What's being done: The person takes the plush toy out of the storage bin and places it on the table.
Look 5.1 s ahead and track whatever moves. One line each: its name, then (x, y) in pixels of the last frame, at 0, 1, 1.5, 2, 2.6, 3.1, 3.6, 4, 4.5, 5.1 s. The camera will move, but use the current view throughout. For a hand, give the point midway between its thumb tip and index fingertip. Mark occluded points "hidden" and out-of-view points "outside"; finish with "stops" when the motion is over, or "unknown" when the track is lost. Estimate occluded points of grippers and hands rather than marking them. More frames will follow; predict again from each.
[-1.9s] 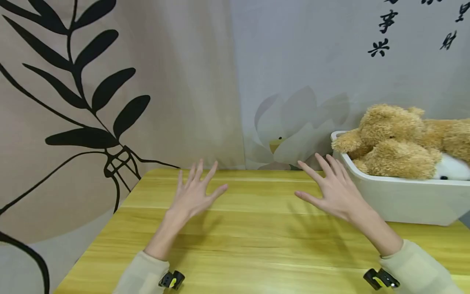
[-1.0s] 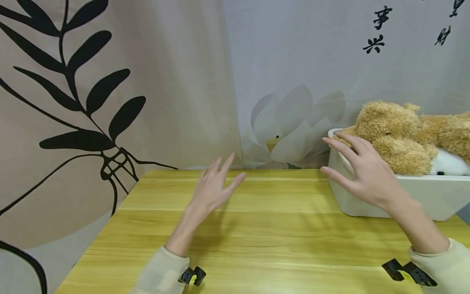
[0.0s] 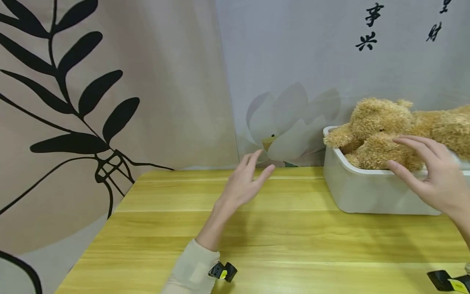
white plastic storage bin: (401, 178) (401, 178) (413, 179) (413, 178) (414, 177) (417, 177) (411, 177) stops
tan teddy bear: (383, 154) (383, 154) (414, 157) (426, 155) (453, 147) (451, 149) (443, 149) (442, 144) outside (456, 119)
tan teddy bear: (371, 124) (371, 124) (379, 125) (381, 124) (379, 123) (382, 122) (370, 140) stops
tan teddy bear: (444, 131) (444, 131) outside outside outside outside outside stops
left hand: (263, 157) (296, 155) (320, 154) (359, 146) (390, 146) (388, 149) (381, 148) (379, 142) (400, 133) (395, 104)
right hand: (386, 150) (442, 166) (437, 171) (435, 173) (434, 175) (441, 175) stops

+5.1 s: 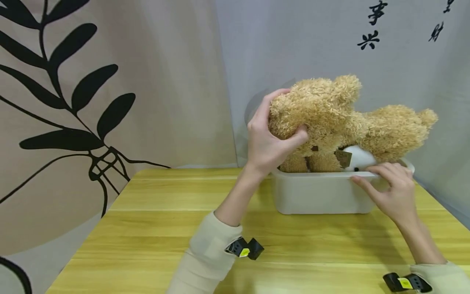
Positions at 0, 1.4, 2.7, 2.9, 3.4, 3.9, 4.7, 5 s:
tan teddy bear: (313, 125) (219, 103) (213, 162) (215, 165) (218, 166) (216, 165) stops
left hand: (293, 108) (187, 85) (199, 131) (204, 139) (207, 140) (203, 138) (192, 132) (188, 131)

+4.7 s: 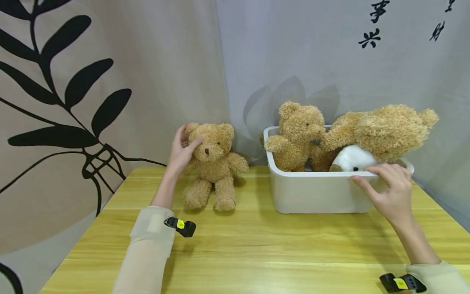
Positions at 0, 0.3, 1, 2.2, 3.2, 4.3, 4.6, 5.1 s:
tan teddy bear: (296, 141) (296, 141) (296, 141) (296, 141) (298, 144) (303, 142) (300, 134) (290, 109)
left hand: (190, 130) (186, 129) (204, 120) (276, 117) (299, 121) (299, 121) (297, 111) (274, 85)

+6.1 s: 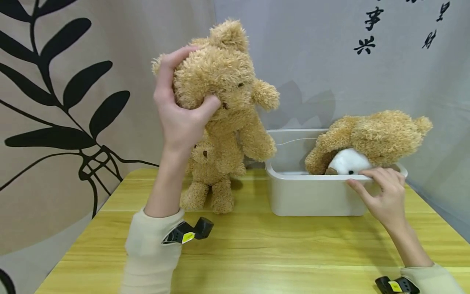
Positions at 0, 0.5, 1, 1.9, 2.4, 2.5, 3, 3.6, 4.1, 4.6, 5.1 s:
tan teddy bear: (224, 102) (170, 110) (140, 132) (141, 168) (146, 171) (146, 169) (150, 168) stops
left hand: (200, 74) (139, 82) (114, 97) (130, 139) (134, 140) (134, 139) (135, 135) (153, 114) (209, 112) (275, 123) (337, 127)

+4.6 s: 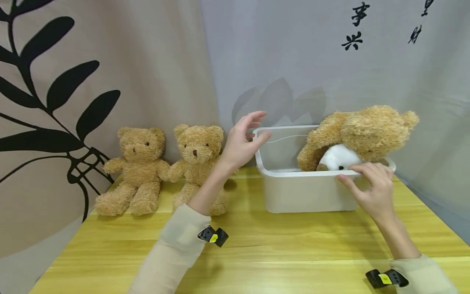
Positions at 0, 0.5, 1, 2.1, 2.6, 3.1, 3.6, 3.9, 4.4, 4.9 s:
tan teddy bear: (359, 133) (359, 133) (364, 135) (323, 136) (327, 142) (328, 142) (315, 115) (298, 98) (231, 95) (171, 115)
left hand: (264, 121) (326, 124) (354, 126) (296, 117) (314, 126) (321, 136) (298, 108) (274, 87) (195, 73) (126, 88)

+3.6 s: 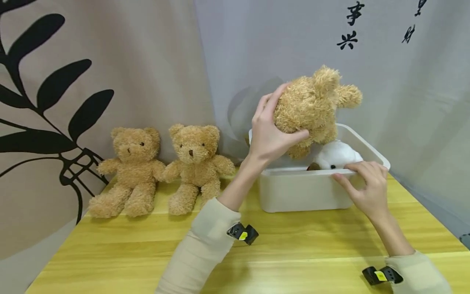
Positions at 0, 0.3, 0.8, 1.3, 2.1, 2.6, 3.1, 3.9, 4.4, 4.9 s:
tan teddy bear: (311, 114) (294, 97) (225, 94) (162, 114) (113, 174) (100, 202) (96, 229) (94, 234) stops
left hand: (294, 107) (270, 86) (189, 72) (118, 87) (72, 134) (72, 157) (81, 176) unknown

